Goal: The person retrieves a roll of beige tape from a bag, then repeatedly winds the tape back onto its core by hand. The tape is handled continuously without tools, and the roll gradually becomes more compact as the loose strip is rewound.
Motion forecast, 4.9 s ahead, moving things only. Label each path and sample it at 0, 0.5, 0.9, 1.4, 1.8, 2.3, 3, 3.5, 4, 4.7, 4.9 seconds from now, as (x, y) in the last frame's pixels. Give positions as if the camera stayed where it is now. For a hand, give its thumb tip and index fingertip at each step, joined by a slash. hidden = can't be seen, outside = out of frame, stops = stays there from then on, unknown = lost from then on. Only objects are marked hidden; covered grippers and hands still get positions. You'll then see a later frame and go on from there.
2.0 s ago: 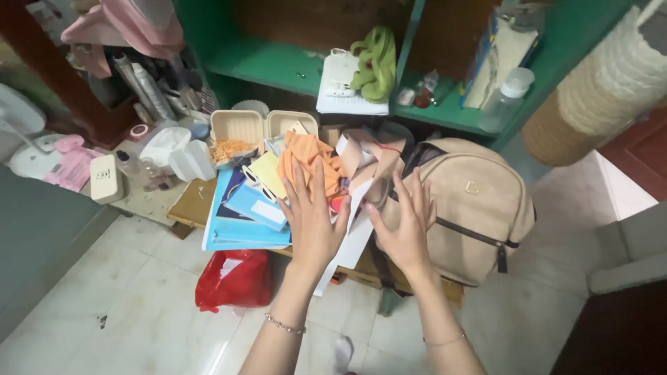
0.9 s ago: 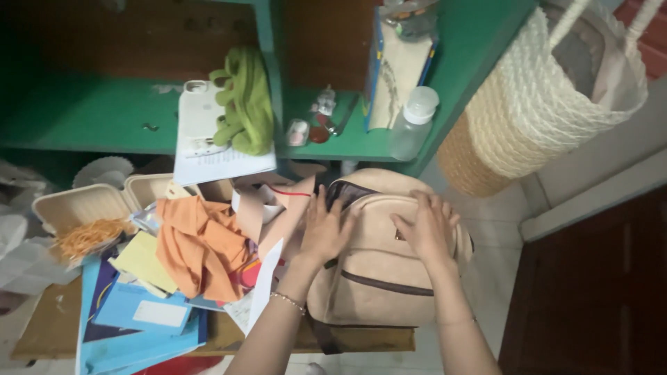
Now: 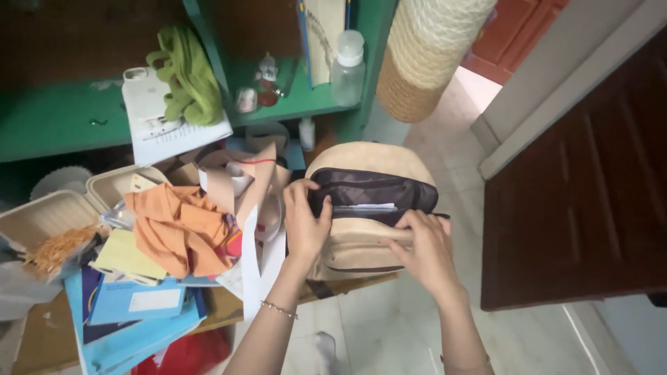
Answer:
beige backpack: (370, 211) (389, 256) (453, 324) outside (427, 364) (381, 318) (369, 314) (352, 331) stops
left hand: (327, 199)/(316, 187) (338, 243)/(323, 219) (404, 280)/(400, 265) (445, 351)/(444, 330) outside/(425, 355) (375, 337)/(375, 324) (364, 324)/(362, 311) (379, 316)/(376, 295) (406, 335)/(396, 306) (386, 345)/(367, 307) (339, 325)/(319, 291)
right hand: (389, 248)/(398, 234) (413, 312)/(417, 301) (494, 348)/(513, 339) outside (435, 369)/(434, 360) (387, 333)/(388, 329) (376, 318)/(377, 307) (379, 308)/(387, 296) (422, 316)/(429, 292) (385, 345)/(384, 315) (329, 332)/(326, 304)

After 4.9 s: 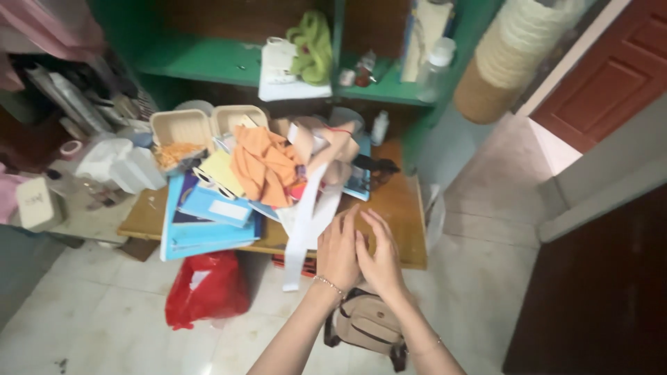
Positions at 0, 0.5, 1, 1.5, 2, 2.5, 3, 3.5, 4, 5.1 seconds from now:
beige tape roll with loose strip: (323, 156) (323, 156) (286, 95) (303, 104) (330, 103) (378, 142) (377, 134) (391, 152) (376, 121) (300, 116)
left hand: (365, 237)/(358, 205) (299, 182)/(294, 161) (295, 149)/(288, 135) (311, 158)/(315, 155) (331, 140)/(322, 125) (369, 170)/(368, 145) (378, 177)/(376, 176) (385, 178)/(384, 165) (384, 155)/(366, 133) (300, 142)/(280, 147)
right hand: (357, 234)/(361, 212) (301, 182)/(304, 169) (304, 157)/(308, 145) (308, 152)/(316, 130) (357, 160)/(365, 155) (404, 192)/(417, 190) (395, 162)/(407, 171) (417, 199)/(423, 199) (403, 168)/(406, 162) (324, 158)/(328, 156)

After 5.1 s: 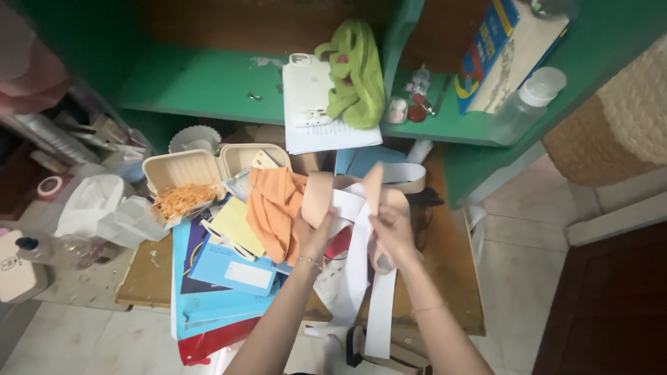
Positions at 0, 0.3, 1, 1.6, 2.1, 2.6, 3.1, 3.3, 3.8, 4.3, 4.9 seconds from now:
beige tape roll with loose strip: (360, 208) (364, 217) (364, 223) (373, 224) (358, 246) (359, 255) (350, 295) (336, 322) (258, 344) (243, 347) (277, 329)
left hand: (342, 205)/(312, 202) (380, 268)/(327, 228) (332, 193)/(351, 182) (362, 228)/(365, 234) (326, 195)/(333, 198) (303, 191)/(328, 200) (360, 324)/(347, 289) (341, 352)/(343, 321) (270, 364)/(268, 337) (249, 373)/(246, 329) (270, 367)/(273, 308)
right hand: (369, 215)/(372, 209) (394, 178)/(397, 179) (342, 271)/(346, 254) (384, 182)/(381, 176) (359, 296)/(352, 285) (359, 271)/(357, 256) (395, 280)/(394, 277) (385, 307)/(386, 299) (338, 350)/(348, 326) outside/(245, 343) (264, 332)/(266, 304)

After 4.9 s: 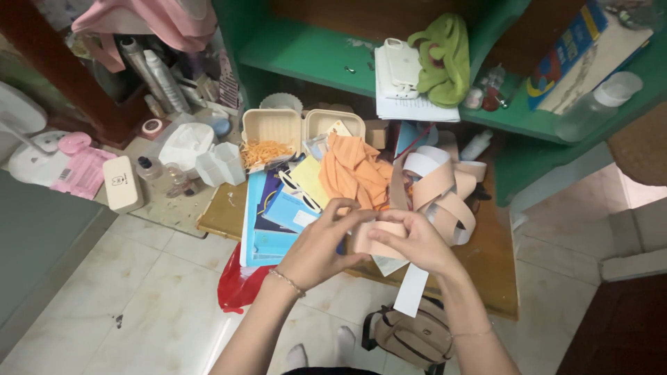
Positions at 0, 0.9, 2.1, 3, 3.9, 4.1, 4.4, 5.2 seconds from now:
beige tape roll with loose strip: (373, 236) (398, 218) (415, 203) (428, 208) (436, 209) (427, 212) (433, 212) (435, 213)
left hand: (366, 263)/(375, 218) (388, 243)/(398, 197) (408, 223)/(422, 182) (429, 231)/(442, 184) (433, 234)/(450, 180) (419, 232)/(435, 194) (437, 238)/(445, 183) (439, 237)/(451, 186)
right hand: (363, 236)/(362, 220) (396, 226)/(406, 230) (408, 202)/(417, 211) (421, 215)/(417, 208) (433, 215)/(420, 206) (418, 214)/(412, 204) (435, 224)/(417, 209) (440, 219)/(418, 209)

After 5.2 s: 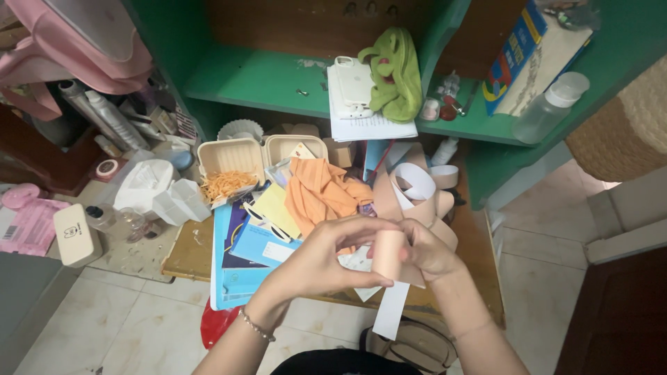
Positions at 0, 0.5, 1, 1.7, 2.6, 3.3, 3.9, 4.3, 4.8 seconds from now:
beige tape roll with loose strip: (389, 254) (387, 250) (379, 242) (380, 248) (383, 251) (378, 256) (375, 255) (365, 250) (369, 246)
left hand: (389, 289)/(399, 227) (383, 283)/(392, 228) (366, 264)/(372, 234) (367, 275)/(381, 240) (370, 277)/(382, 235) (357, 277)/(371, 240) (366, 285)/(375, 236) (359, 281)/(362, 231) (361, 280)/(364, 223)
right hand: (397, 258)/(377, 244) (382, 255)/(374, 240) (379, 239)/(383, 240) (365, 249)/(370, 245) (377, 254)/(377, 247) (356, 263)/(360, 254) (366, 259)/(364, 245) (378, 271)/(389, 261) (377, 249)/(381, 248)

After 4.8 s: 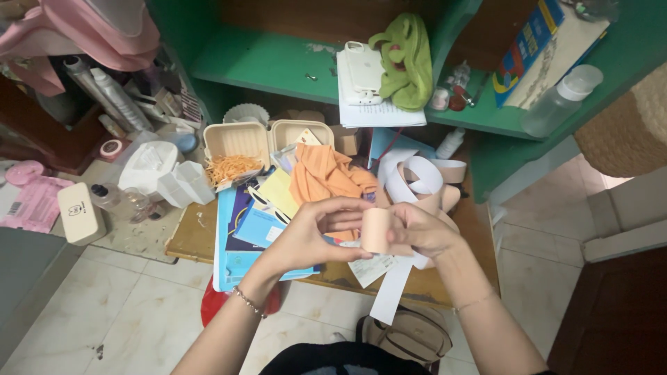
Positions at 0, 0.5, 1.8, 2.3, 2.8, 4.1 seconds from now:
beige tape roll with loose strip: (376, 230) (370, 238) (356, 221) (358, 214) (364, 214) (358, 211)
left hand: (368, 262)/(373, 207) (359, 261)/(371, 221) (366, 242)/(354, 206) (371, 231)/(352, 195) (368, 221)/(355, 192) (368, 233)/(355, 199)
right hand: (383, 234)/(387, 234) (365, 244)/(383, 243) (370, 252)/(367, 215) (376, 225)/(361, 199) (358, 228)/(360, 190) (367, 219)/(354, 201)

